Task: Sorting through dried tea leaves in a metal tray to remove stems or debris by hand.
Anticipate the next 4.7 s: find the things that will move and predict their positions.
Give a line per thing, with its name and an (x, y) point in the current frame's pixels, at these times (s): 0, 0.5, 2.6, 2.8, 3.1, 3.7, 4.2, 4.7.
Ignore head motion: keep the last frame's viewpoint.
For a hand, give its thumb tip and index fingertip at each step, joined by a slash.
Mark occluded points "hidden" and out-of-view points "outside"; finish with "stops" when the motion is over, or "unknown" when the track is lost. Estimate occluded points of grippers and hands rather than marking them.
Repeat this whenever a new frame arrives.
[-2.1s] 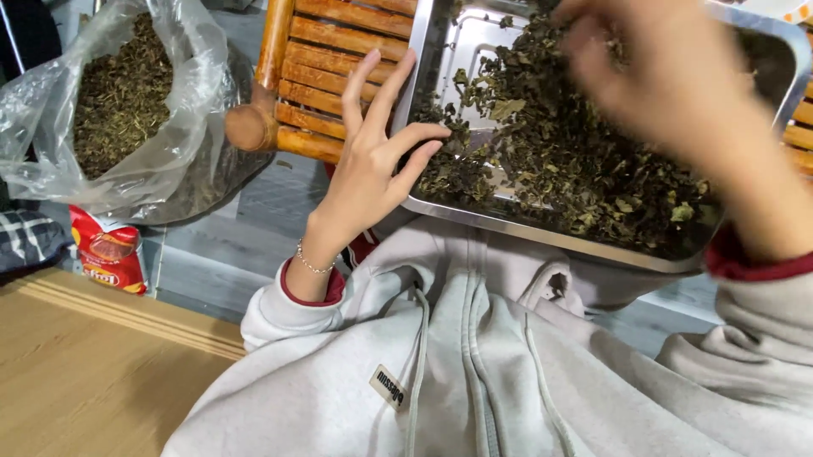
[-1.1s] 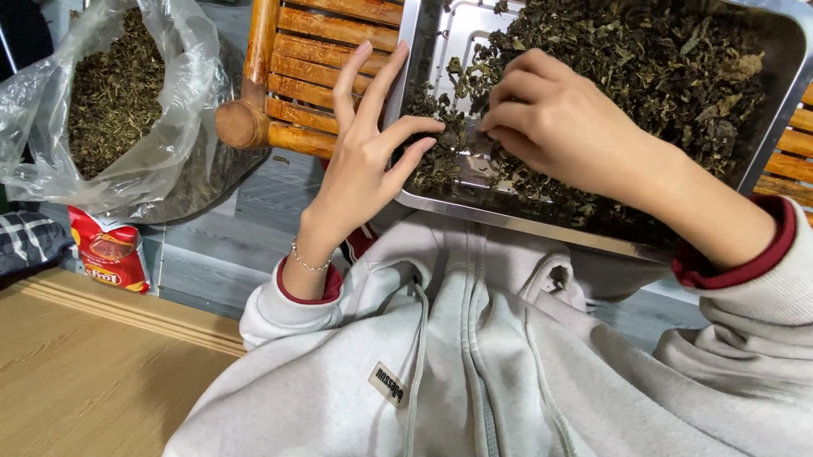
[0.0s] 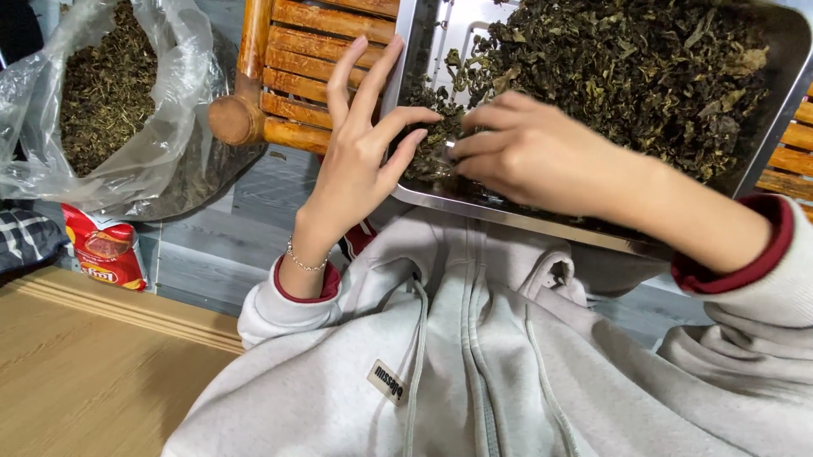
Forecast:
left hand: (424, 124)/(432, 120) (459, 148)/(447, 154) (422, 114)/(432, 96) (416, 114)/(430, 95) (415, 114)/(426, 92) (415, 114)/(426, 88) (420, 106)/(431, 82) (413, 106)/(424, 85)
right hand: (473, 191)/(459, 179) (470, 157)/(469, 136) unknown

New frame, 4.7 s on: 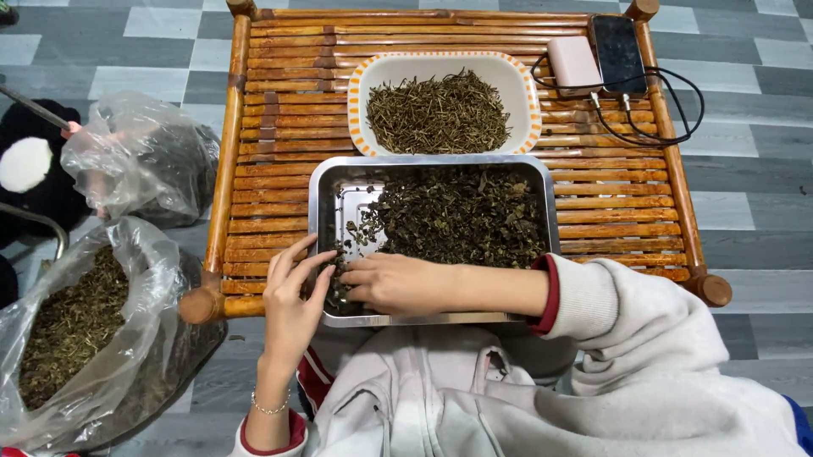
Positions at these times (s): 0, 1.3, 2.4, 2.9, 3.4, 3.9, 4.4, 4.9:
right hand: (365, 304)/(350, 298) (375, 280)/(370, 279) (384, 232)/(382, 232) (386, 208)/(369, 198) (383, 255)/(377, 251) (360, 275)/(349, 265) (392, 290)/(375, 277) (394, 303)/(385, 289)

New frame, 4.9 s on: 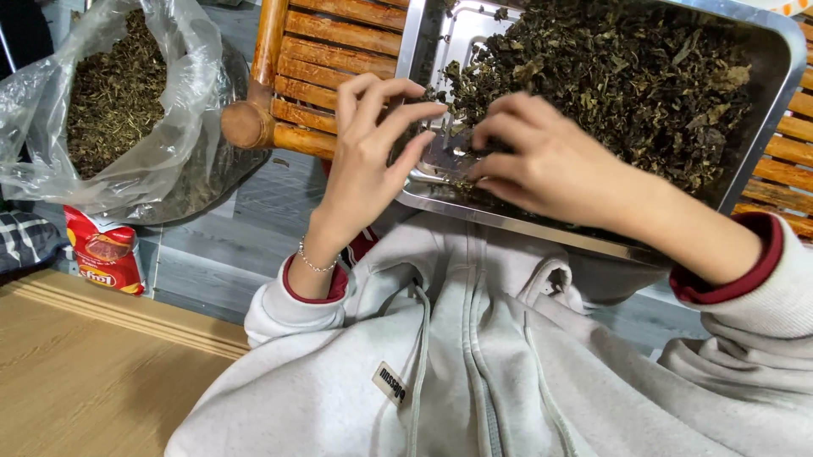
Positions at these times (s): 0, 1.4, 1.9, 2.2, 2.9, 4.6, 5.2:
left hand: (434, 130)/(437, 106) (493, 147)/(492, 139) (485, 149)/(493, 138) (463, 132)/(468, 110) (464, 146)/(466, 148) (534, 158)/(532, 152) (524, 157)/(531, 134)
right hand: (483, 190)/(477, 169) (507, 139)/(508, 130) (490, 150)/(505, 133) (572, 34)/(583, 36) (475, 181)/(485, 173) (552, 160)/(560, 136) unknown

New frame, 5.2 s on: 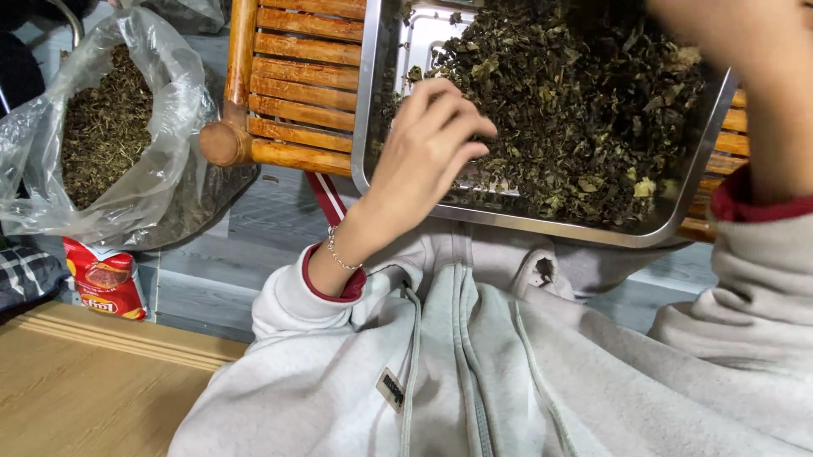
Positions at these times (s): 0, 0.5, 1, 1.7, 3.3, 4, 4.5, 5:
metal tray of dried tea leaves: (544, 99) (544, 99) (544, 99) (544, 99) (547, 102) (569, 92) (582, 82) (592, 90)
left hand: (488, 152)/(492, 130) (470, 144)/(480, 137) (488, 188)/(483, 169) (442, 129)/(449, 119) (374, 101)/(360, 74) (393, 97)/(383, 70) (400, 93)/(388, 65) (416, 100)/(407, 75)

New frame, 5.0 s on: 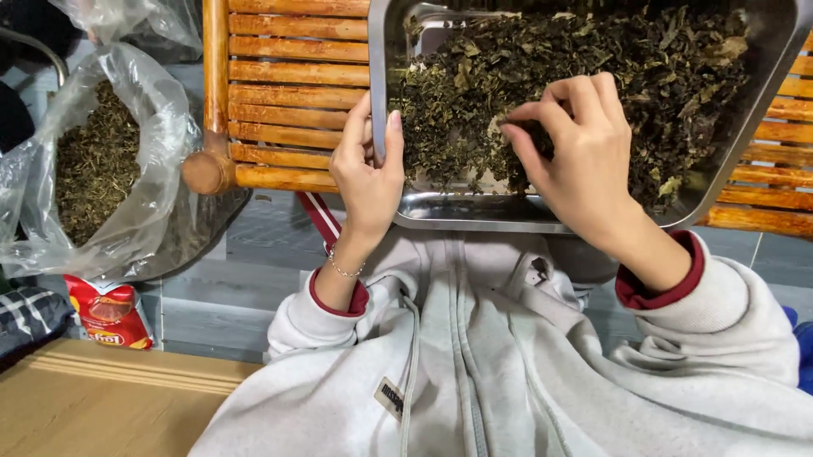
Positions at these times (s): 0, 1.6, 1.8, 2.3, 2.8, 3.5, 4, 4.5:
right hand: (507, 116)/(526, 111) (553, 88)/(554, 68) (501, 120)/(494, 81) (464, 199)/(443, 175) (492, 166)/(473, 147) (625, 131)/(627, 119) (539, 157)/(543, 127) (669, 147)/(666, 132)

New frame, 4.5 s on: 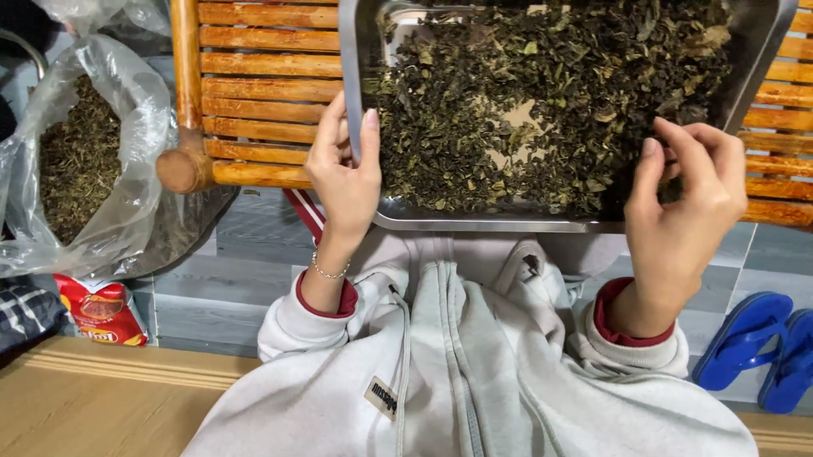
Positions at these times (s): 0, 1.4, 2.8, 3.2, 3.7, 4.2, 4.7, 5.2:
right hand: (657, 137)/(654, 121) (615, 117)/(618, 107) (574, 99)/(584, 94) (566, 103)/(574, 97) (559, 145)/(569, 138) (579, 115)/(575, 103) (572, 122)/(580, 113) (585, 135)/(594, 134)

